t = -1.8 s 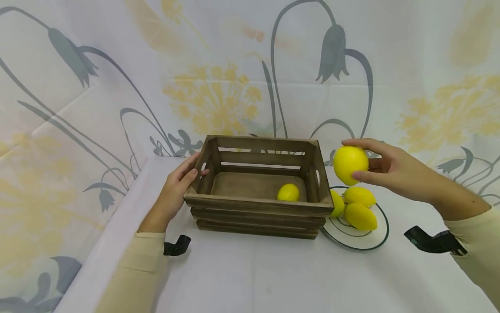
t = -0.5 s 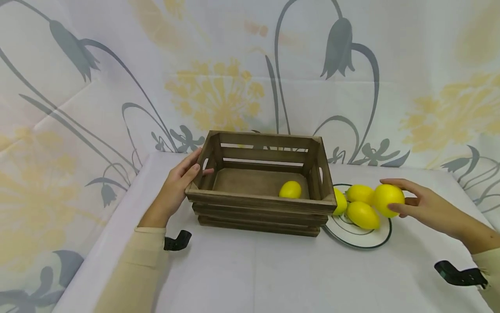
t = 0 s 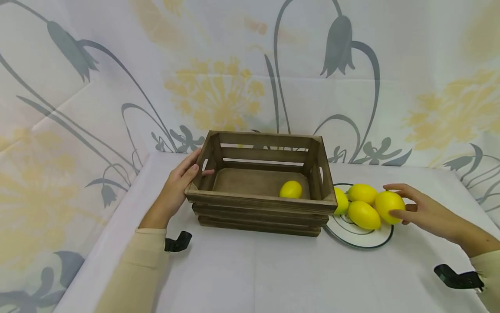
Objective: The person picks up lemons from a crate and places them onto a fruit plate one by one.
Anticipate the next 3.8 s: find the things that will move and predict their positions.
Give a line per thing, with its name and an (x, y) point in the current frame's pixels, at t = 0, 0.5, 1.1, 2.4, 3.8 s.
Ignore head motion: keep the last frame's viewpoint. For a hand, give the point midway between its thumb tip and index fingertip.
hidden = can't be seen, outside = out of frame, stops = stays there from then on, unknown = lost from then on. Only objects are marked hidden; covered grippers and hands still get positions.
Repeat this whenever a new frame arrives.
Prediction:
right hand: (386, 198) (381, 203) (377, 206) (371, 181) (296, 138)

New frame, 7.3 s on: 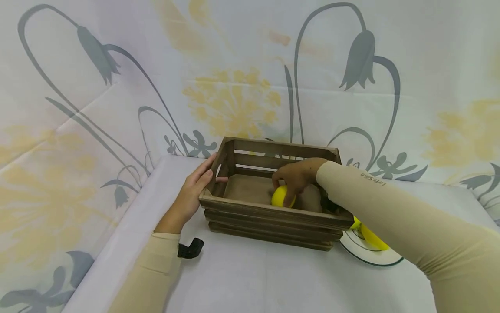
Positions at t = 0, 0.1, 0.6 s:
yellow lemon: (281, 197) (281, 194) (283, 162)
right hand: (282, 200) (282, 194) (284, 165)

